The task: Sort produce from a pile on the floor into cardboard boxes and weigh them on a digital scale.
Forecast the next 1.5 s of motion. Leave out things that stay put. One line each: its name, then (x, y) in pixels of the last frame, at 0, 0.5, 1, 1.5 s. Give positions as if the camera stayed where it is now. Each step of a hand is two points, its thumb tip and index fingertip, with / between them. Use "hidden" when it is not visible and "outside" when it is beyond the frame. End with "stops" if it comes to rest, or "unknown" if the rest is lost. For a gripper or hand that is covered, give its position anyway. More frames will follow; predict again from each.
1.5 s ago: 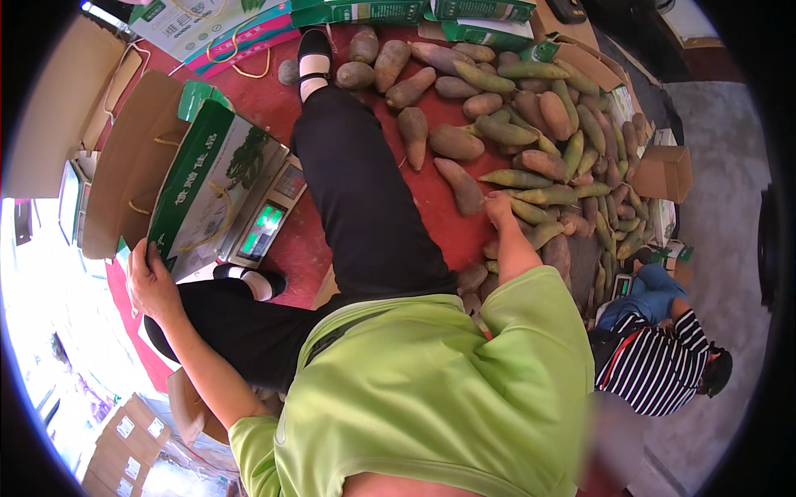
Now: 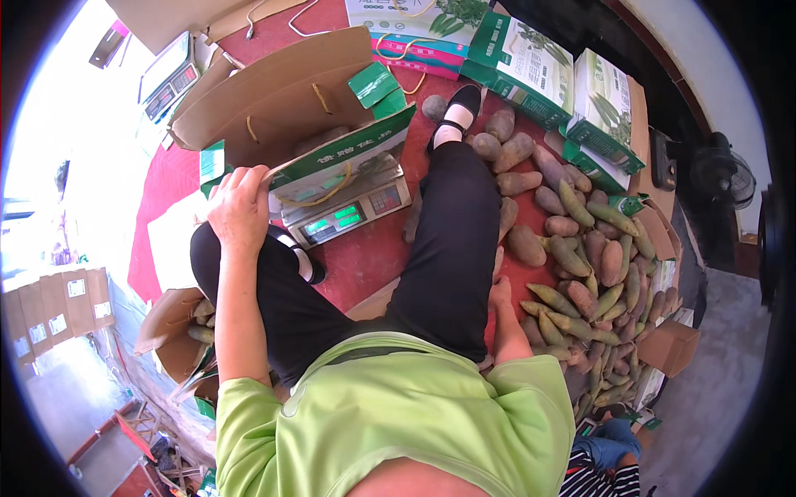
large reddish-brown root vegetable: (498, 262) (514, 105) (297, 110) hidden
right hand: (481, 287)/(498, 280) (504, 139)/(526, 99) (334, 127)/(319, 94) (463, 102)/(462, 82)

